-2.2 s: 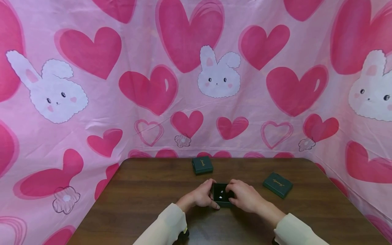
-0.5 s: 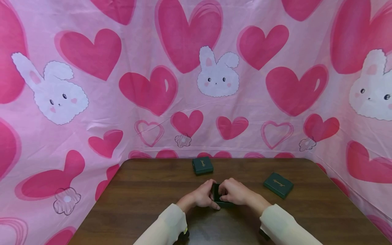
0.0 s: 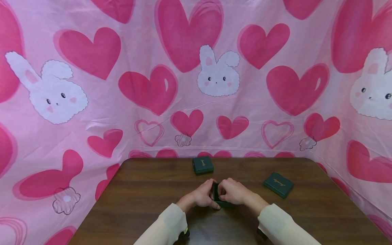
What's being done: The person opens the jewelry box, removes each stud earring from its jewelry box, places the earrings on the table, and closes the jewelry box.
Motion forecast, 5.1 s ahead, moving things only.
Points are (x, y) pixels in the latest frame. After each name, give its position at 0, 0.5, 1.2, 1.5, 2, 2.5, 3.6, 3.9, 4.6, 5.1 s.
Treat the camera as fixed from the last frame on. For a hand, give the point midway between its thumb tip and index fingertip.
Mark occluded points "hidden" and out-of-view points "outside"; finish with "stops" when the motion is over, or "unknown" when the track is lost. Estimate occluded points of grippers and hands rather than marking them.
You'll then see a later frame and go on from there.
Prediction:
right hand: (220, 200) (220, 200) (220, 200) (219, 200) (220, 199) (222, 200) (225, 202) (226, 203) (228, 203) (230, 201)

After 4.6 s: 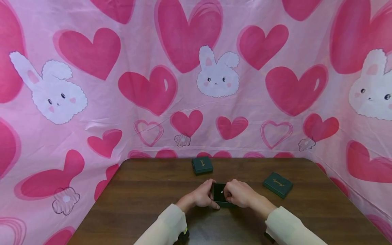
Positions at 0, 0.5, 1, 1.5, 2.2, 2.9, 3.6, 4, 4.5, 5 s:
right hand: (228, 203) (229, 202) (231, 199) (233, 200) (234, 201) (239, 201) (243, 203) (244, 207) (239, 214) (234, 223)

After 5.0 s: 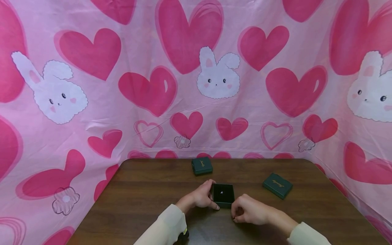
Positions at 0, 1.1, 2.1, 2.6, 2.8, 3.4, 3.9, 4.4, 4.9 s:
small silver stud earring: (233, 219) (230, 228) (232, 228) stops
right hand: (234, 223) (230, 232) (230, 234) (228, 223) (228, 218) (228, 209) (228, 205) (228, 200) (225, 196)

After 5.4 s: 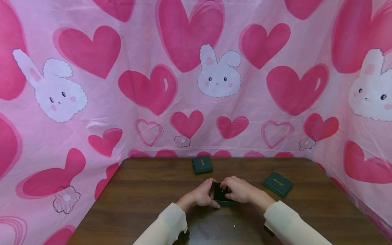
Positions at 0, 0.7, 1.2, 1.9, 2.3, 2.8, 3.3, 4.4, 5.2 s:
right hand: (223, 195) (224, 195) (223, 195) (222, 195) (223, 194) (224, 194) (225, 194) (226, 200) (228, 202)

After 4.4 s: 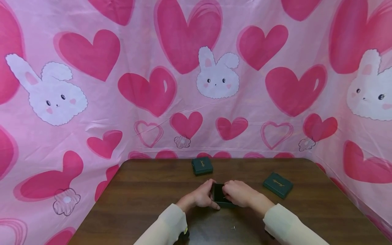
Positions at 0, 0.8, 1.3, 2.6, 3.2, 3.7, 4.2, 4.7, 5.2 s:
small silver stud earring: hidden (225, 197) (228, 199) hidden hidden (231, 219) (233, 221) (234, 224) (235, 224)
right hand: (226, 201) (228, 203) (230, 203) (233, 212) (234, 217) (234, 223) (236, 227) (236, 229) (236, 231)

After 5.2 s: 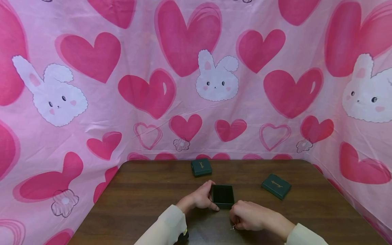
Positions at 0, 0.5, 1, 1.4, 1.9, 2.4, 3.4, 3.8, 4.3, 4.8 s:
right hand: (236, 231) (236, 230) (236, 224) (234, 215) (237, 212) (241, 204) (252, 194) (256, 192) (262, 192) (268, 189)

